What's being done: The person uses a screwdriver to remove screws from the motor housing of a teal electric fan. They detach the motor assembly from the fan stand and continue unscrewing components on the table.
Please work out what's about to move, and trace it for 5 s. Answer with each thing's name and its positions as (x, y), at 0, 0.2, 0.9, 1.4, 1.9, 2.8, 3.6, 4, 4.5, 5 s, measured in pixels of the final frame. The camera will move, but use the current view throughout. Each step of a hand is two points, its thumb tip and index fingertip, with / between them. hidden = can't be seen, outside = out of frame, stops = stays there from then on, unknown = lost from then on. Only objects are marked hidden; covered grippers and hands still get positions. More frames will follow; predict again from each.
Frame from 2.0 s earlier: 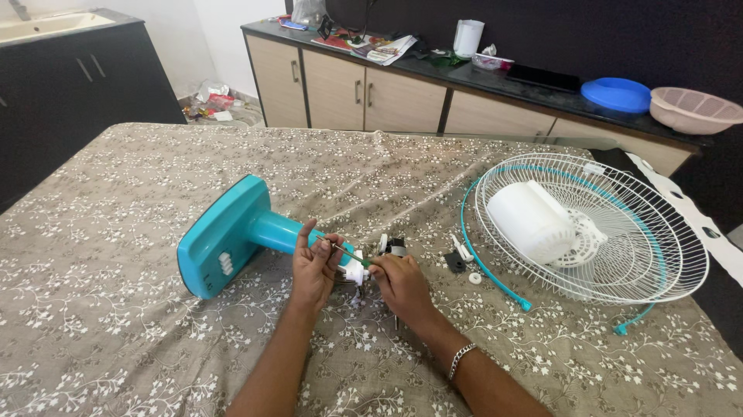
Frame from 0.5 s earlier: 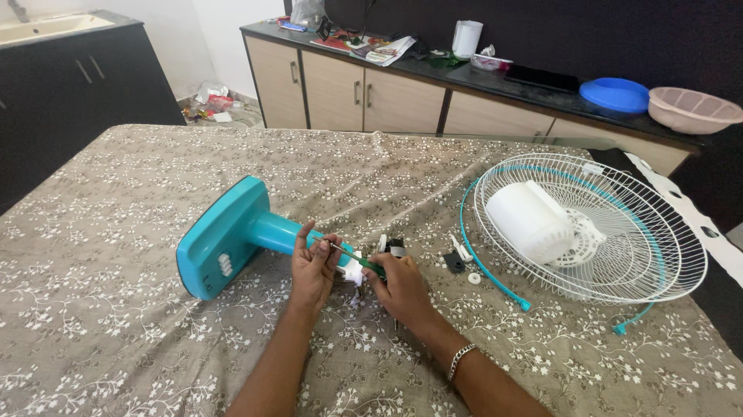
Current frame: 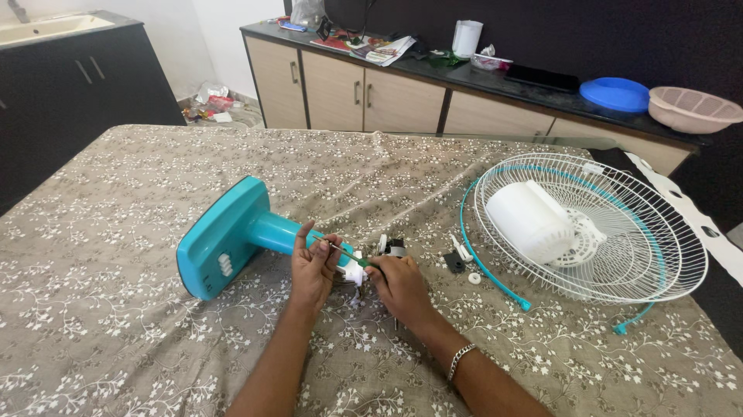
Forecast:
green-handled screwdriver: (361, 262) (363, 263) (361, 261) (361, 259) (363, 263) (363, 261) (362, 260) (363, 260) (402, 244) (411, 276)
left hand: (324, 243)/(313, 224) (325, 243)/(315, 224) (324, 242)/(313, 224) (325, 243)/(314, 224) (326, 244)/(315, 225) (326, 243)/(314, 224) (328, 243)/(328, 229) (327, 242)/(328, 231) (366, 263)/(362, 253) (395, 281)/(390, 265)
right hand: (365, 269)/(369, 259) (363, 277)/(374, 258) (364, 270)/(368, 257) (366, 269)/(366, 256) (365, 273)/(371, 259) (368, 268)/(371, 258) (367, 271)/(371, 261) (366, 268)/(370, 260) (402, 250)/(399, 240) (398, 283)/(404, 282)

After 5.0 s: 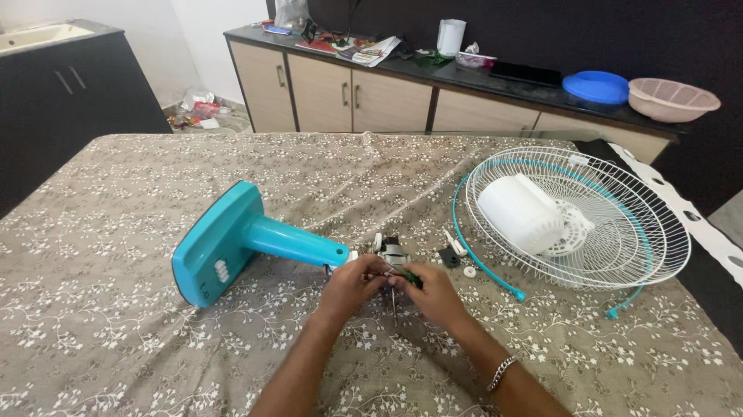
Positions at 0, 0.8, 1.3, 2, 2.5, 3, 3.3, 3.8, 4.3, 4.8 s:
green-handled screwdriver: (403, 273) (466, 254) (460, 251) (413, 302) (417, 311) (423, 281) (428, 267) (436, 242) (425, 217) (411, 216)
teal fan stand: (241, 236) (239, 238) (237, 238) (234, 238) (236, 238) (237, 231) (241, 235) (235, 239) (236, 242) (257, 229)
metal fan motor assembly: (391, 261) (391, 261) (391, 261) (386, 265) (390, 262) (392, 262) (396, 268) (398, 275) (395, 267) (391, 271)
left hand: (387, 278)/(381, 263) (291, 242)/(262, 246) (298, 241)/(287, 240) (307, 239)/(293, 237) (310, 241)/(305, 236) (313, 239)/(314, 234) (324, 245)/(314, 238) (304, 254)/(313, 240) (315, 248)/(295, 245) (325, 247)/(294, 244)
right hand: (390, 281)/(396, 280) (467, 260)/(470, 252) (447, 253)/(461, 264) (387, 300)/(400, 261) (398, 311)/(388, 303) (406, 285)/(395, 281) (402, 275)/(416, 276) (414, 238)/(430, 244) (405, 214)/(416, 223) (395, 219)/(400, 225)

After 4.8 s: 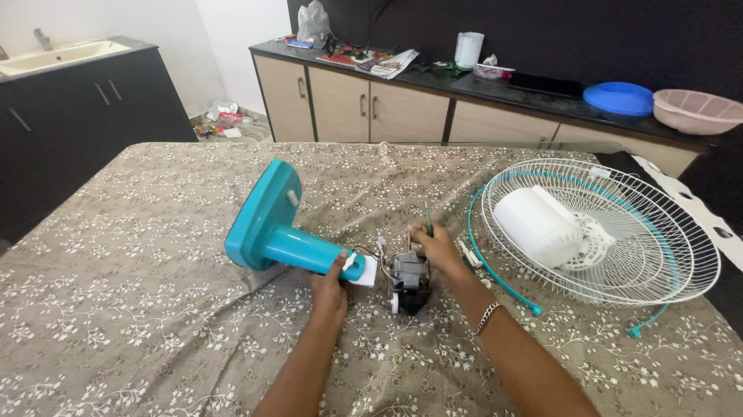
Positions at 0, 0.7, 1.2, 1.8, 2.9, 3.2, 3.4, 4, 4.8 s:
green-handled screwdriver: (430, 226) (359, 283) (354, 275) (357, 269) (345, 271) stops
teal fan stand: (279, 235) (278, 240) (273, 242) (261, 250) (268, 235) stops
left hand: (344, 255)/(313, 251) (329, 256)/(335, 251) (326, 254)/(327, 249) (319, 259)/(311, 251) (322, 261)/(317, 252) (319, 258)/(317, 248) (320, 258)/(317, 245) (323, 258)/(320, 243) (328, 258)/(324, 242)
right hand: (413, 228)/(418, 235) (359, 278)/(348, 262) (357, 270)/(347, 257) (339, 279)/(356, 261) (334, 283)/(352, 262) (345, 277)/(330, 263) (335, 280)/(347, 261) (340, 281)/(335, 263) (350, 274)/(342, 253)

